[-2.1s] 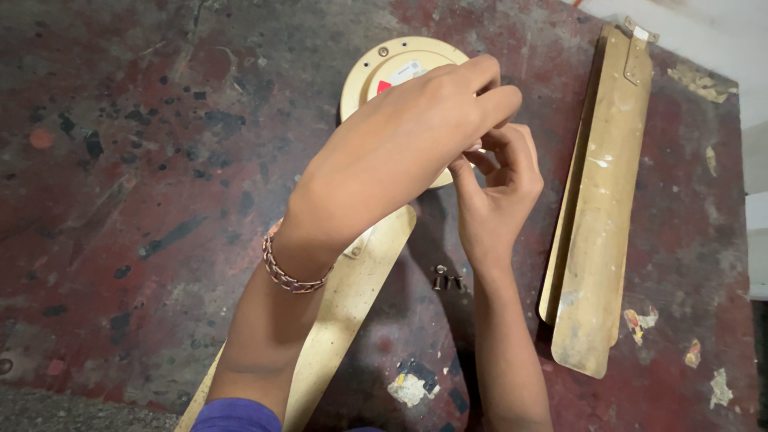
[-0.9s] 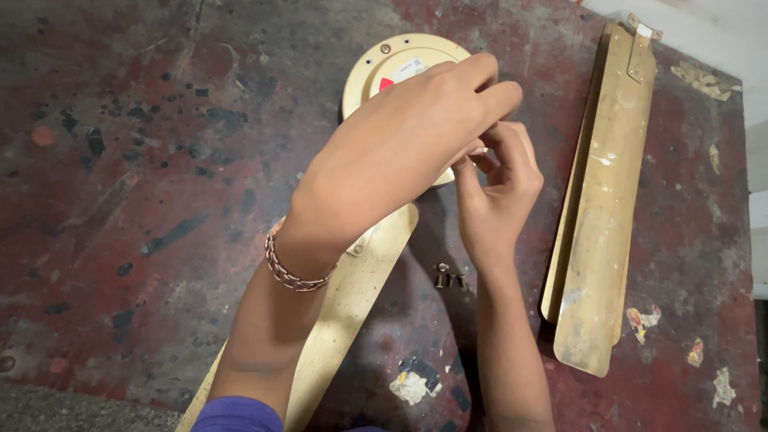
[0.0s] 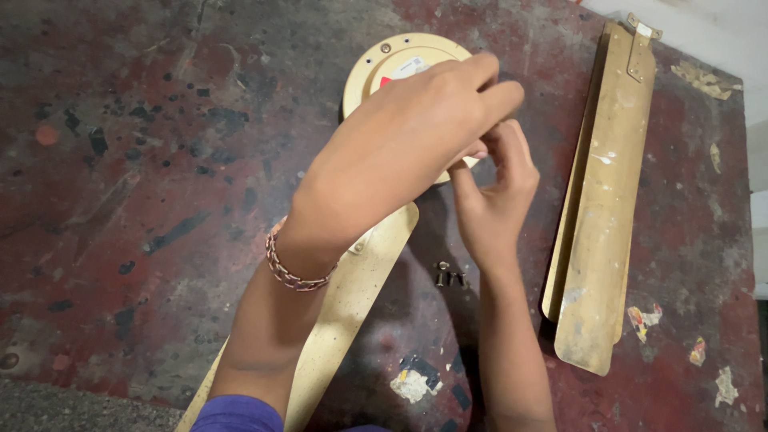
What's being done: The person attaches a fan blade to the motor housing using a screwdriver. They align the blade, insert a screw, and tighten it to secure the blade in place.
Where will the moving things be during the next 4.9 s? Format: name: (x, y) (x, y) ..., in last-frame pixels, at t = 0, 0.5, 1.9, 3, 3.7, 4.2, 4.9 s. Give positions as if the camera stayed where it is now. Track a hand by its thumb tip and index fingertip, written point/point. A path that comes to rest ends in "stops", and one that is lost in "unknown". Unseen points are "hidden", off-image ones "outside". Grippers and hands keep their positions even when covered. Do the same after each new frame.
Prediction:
black-handled screwdriver: hidden hidden hidden (545, 146) (540, 144) (579, 167) (482, 126)
left hand: (474, 141)/(483, 113) (485, 144)/(483, 105) (472, 130)/(478, 106) (417, 150)/(423, 150) (413, 166)/(407, 163) (446, 257)/(443, 244) (425, 76)/(409, 66)
right hand: (455, 146)/(470, 129) (464, 154)/(467, 125) (460, 141)/(470, 106) (541, 128)/(562, 99) (541, 137)/(560, 107) (587, 160)/(619, 137) (471, 122)/(493, 104)

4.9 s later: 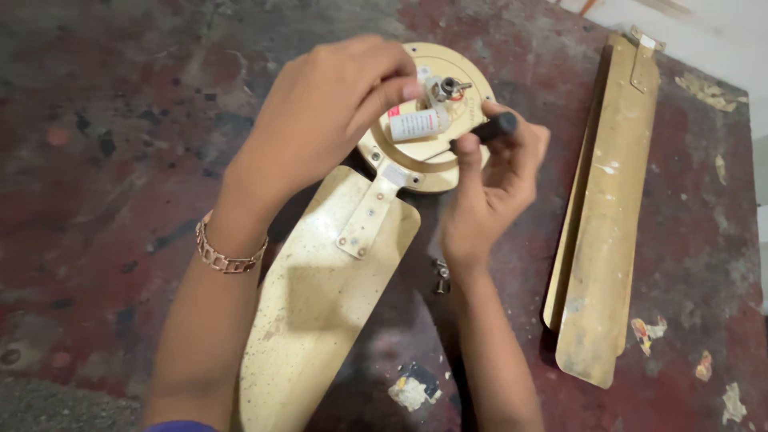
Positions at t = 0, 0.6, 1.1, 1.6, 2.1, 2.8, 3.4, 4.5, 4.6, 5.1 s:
black-handled screwdriver: (475, 136) (425, 103) (428, 105) (428, 106) hidden hidden (421, 119) stops
left hand: (418, 88)/(404, 78) (417, 127)/(406, 92) (423, 133)/(415, 97) (423, 117)/(415, 78) (415, 105)/(418, 71) (412, 112)/(418, 79) (419, 127)/(410, 84) (421, 117)/(432, 101) (421, 114)/(425, 104) (416, 120)/(413, 90)
right hand: (464, 131)/(486, 114) (421, 127)/(429, 83) (423, 126)/(427, 86) (423, 119)/(425, 91) (415, 122)/(417, 102) (429, 141)/(413, 100) (426, 138)/(417, 99) (423, 133)/(433, 95) (420, 133)/(430, 96) (413, 129)/(427, 95)

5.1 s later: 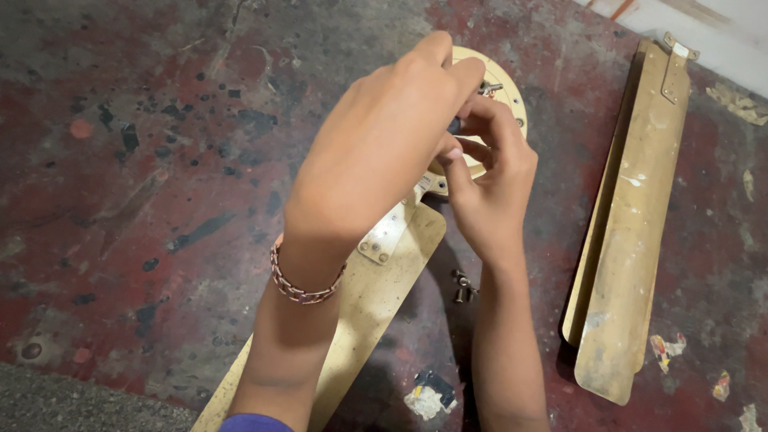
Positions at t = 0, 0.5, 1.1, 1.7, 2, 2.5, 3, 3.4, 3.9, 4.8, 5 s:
left hand: (446, 127)/(447, 97) (445, 138)/(448, 84) (451, 141)/(448, 93) (441, 132)/(453, 93) (444, 135)/(453, 94) (453, 138)/(452, 92) (452, 132)/(450, 90) (453, 134)/(454, 92) (454, 130)/(452, 92) (459, 131)/(470, 105) (455, 134)/(466, 104)

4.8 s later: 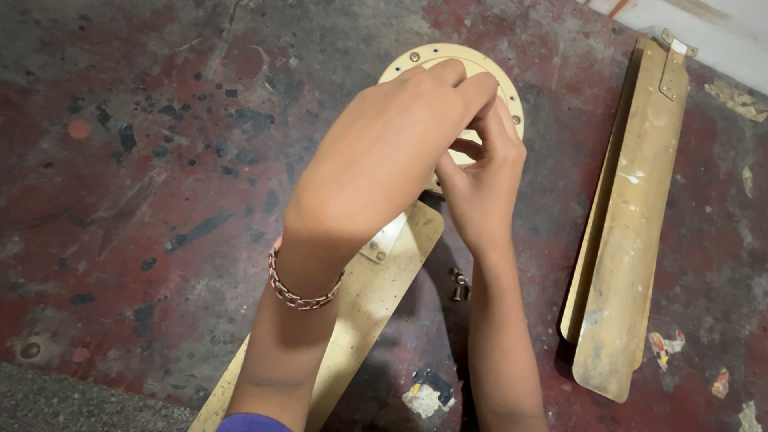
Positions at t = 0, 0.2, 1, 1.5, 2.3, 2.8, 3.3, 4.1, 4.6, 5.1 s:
left hand: (460, 131)/(471, 104) (455, 133)/(467, 103) (455, 134)/(461, 99) (460, 142)/(454, 102) (455, 146)/(452, 105) (451, 130)/(453, 107) (452, 129)/(437, 102) (435, 142)/(452, 108) (439, 128)/(437, 101) (456, 132)/(450, 118)
right hand: (431, 132)/(446, 94) (441, 137)/(444, 100) (434, 130)/(437, 108) (444, 136)/(461, 135) (448, 155)/(444, 129) (435, 136)/(443, 118) (427, 139)/(435, 116) (421, 135)/(437, 113) (443, 131)/(445, 127) (432, 141)/(432, 113)

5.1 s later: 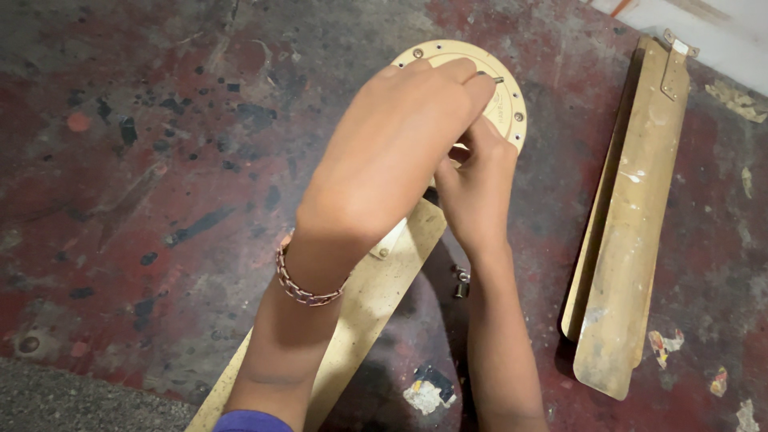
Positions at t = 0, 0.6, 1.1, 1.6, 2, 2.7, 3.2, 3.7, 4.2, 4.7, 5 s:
left hand: (461, 130)/(455, 115) (444, 121)/(448, 95) (448, 123)/(451, 97) (443, 120)/(450, 92) (451, 135)/(450, 97) (450, 121)/(449, 93) (455, 130)/(460, 105) (448, 121)/(450, 96) (462, 135)/(460, 114) (452, 125)/(456, 100) (450, 125)/(459, 93)
right hand: (435, 139)/(436, 111) (419, 136)/(431, 112) (425, 139)/(435, 105) (432, 138)/(430, 105) (438, 139)/(456, 123) (443, 134)/(436, 111) (437, 129)/(448, 110) (427, 153)/(422, 114) (429, 148)/(430, 124) (432, 145)/(432, 113) (441, 143)/(440, 111)

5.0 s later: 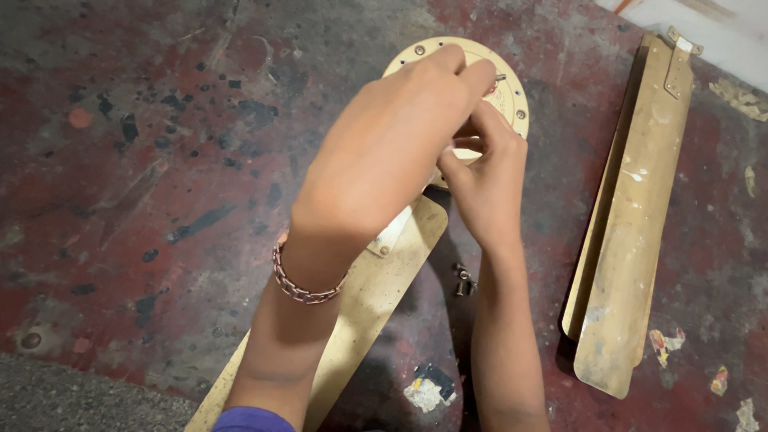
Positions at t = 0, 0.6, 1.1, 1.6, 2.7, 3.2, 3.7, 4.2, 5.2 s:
left hand: (453, 122)/(462, 90) (465, 126)/(472, 105) (463, 127)/(468, 104) (456, 119)/(459, 95) (467, 121)/(464, 101) (465, 128)/(454, 107) (471, 135)/(463, 117) (455, 129)/(456, 105) (452, 121)/(461, 89)
right hand: (444, 141)/(443, 108) (420, 134)/(443, 103) (439, 139)/(437, 115) (446, 148)/(440, 106) (433, 136)/(442, 113) (437, 142)/(436, 121) (429, 138)/(439, 117) (432, 139)/(435, 111) (438, 142)/(435, 114)

